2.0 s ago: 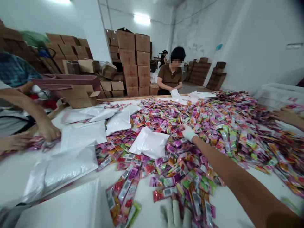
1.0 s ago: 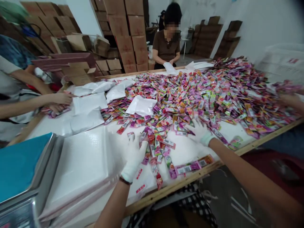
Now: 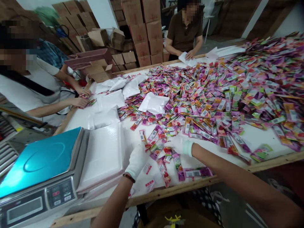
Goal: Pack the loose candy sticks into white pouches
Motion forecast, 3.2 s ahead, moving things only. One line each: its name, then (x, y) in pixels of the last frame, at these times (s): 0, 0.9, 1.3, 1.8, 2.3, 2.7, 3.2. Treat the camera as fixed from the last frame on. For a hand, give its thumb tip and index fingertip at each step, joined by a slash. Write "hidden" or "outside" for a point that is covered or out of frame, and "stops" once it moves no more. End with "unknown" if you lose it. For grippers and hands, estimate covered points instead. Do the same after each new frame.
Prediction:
bunch of colorful candy sticks: hidden hidden hidden (149, 149) (142, 138) (137, 130) (143, 136)
right hand: (172, 147)/(166, 148) (174, 151)/(169, 148) (179, 153)/(178, 148) (180, 163)/(177, 159) (171, 139)/(171, 136) (173, 136)/(170, 126) (182, 138)/(180, 132)

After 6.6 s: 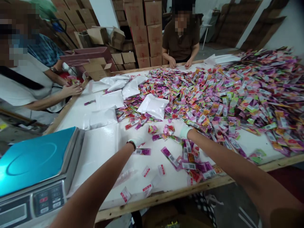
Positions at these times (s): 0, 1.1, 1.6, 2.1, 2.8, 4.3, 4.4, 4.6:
white bubble pouch: (95, 155) (95, 155) (95, 155) (95, 155) (134, 141) (124, 141) stops
bunch of colorful candy sticks: (151, 130) (146, 154) (156, 147) (151, 153) (162, 144) hidden (155, 147) (157, 145)
left hand: (151, 135)/(150, 130) (138, 160)/(145, 154) (153, 148)/(155, 145) (106, 168)/(106, 160) (153, 153)/(155, 153) (153, 147)/(154, 144) (152, 147)/(153, 144) (154, 149)/(157, 148)
right hand: (167, 131)/(169, 126) (164, 139)/(164, 134) (148, 164)/(148, 155) (145, 153)/(148, 157) (163, 155)/(162, 140) unknown

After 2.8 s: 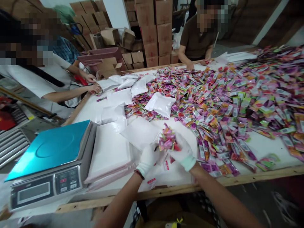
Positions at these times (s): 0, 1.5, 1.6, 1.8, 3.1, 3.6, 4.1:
white bubble pouch: (142, 133) (133, 132) (132, 134) (132, 134) (166, 128) (166, 118) (173, 115)
bunch of colorful candy sticks: (167, 139) hidden (160, 142) (162, 141) (168, 120) (165, 105) (166, 108)
left hand: (158, 148)/(159, 148) (158, 142)/(159, 140) (157, 142)/(158, 139) (159, 144)/(162, 143) (161, 121)/(158, 125) (157, 105)/(150, 113) (164, 100)/(154, 107)

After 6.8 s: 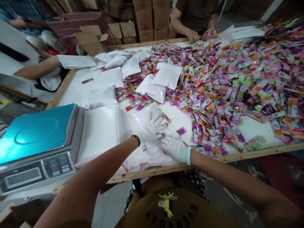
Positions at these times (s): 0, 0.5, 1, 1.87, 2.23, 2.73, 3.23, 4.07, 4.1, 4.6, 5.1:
white bubble pouch: (148, 125) (153, 124) (151, 121) (81, 61) stops
bunch of colorful candy sticks: hidden hidden hidden hidden hidden hidden hidden hidden hidden (160, 114) (153, 122)
left hand: (164, 135)/(167, 126) (160, 150)/(160, 141) (143, 137)/(141, 141) (145, 103)/(144, 101) (152, 126)/(150, 118) (168, 138)/(164, 125) (154, 121)/(148, 124) (158, 110)/(158, 109) (157, 110)/(158, 109) (158, 117)/(159, 116) (153, 127)/(150, 125)
right hand: (165, 150)/(163, 151) (174, 147)/(171, 147) (169, 127)/(167, 127) (185, 110)/(187, 96) (183, 109)/(179, 106) (203, 125)/(203, 116) (167, 136)/(164, 134) (182, 114)/(180, 110) (182, 114)/(181, 110) (185, 118)/(181, 113) (185, 130)/(178, 125)

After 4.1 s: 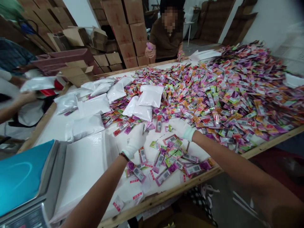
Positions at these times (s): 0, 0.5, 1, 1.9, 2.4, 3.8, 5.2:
bunch of colorful candy sticks: hidden (150, 134) (144, 144) (138, 161) (130, 154) (140, 149) (158, 165)
left hand: (147, 131)/(147, 130) (148, 138)/(149, 136) (145, 149)/(142, 148) (135, 166)/(136, 157) (132, 160)/(131, 155) (145, 155)/(141, 150) (154, 167)/(156, 161)
right hand: (171, 130)/(170, 127) (175, 134)/(170, 129) (177, 146)/(170, 142) (176, 153)/(167, 148) (179, 148)/(170, 148) (166, 146)/(164, 141) (184, 118)/(185, 114)

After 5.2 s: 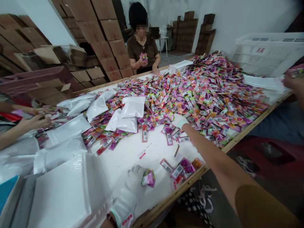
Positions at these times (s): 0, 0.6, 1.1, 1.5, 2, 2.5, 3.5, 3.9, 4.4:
white bubble pouch: (61, 195) (61, 195) (61, 195) (61, 195) (61, 195) (61, 195) (108, 174) (107, 172) (111, 163)
bunch of colorful candy sticks: (148, 178) (150, 164) (157, 148) (153, 134) (150, 136) (128, 169) (145, 164) (146, 169) (147, 163)
left hand: (143, 182)/(146, 174) (149, 166)/(150, 158) (156, 150)/(155, 147) (155, 139)/(152, 136) unknown
right hand: (168, 124)/(168, 121) (168, 129)/(167, 125) (163, 126)/(161, 119) (170, 144)/(162, 140) (152, 144)/(152, 136) (124, 177)/(123, 169) (146, 169)/(145, 153) (150, 173)/(143, 162) (146, 170)/(148, 165)

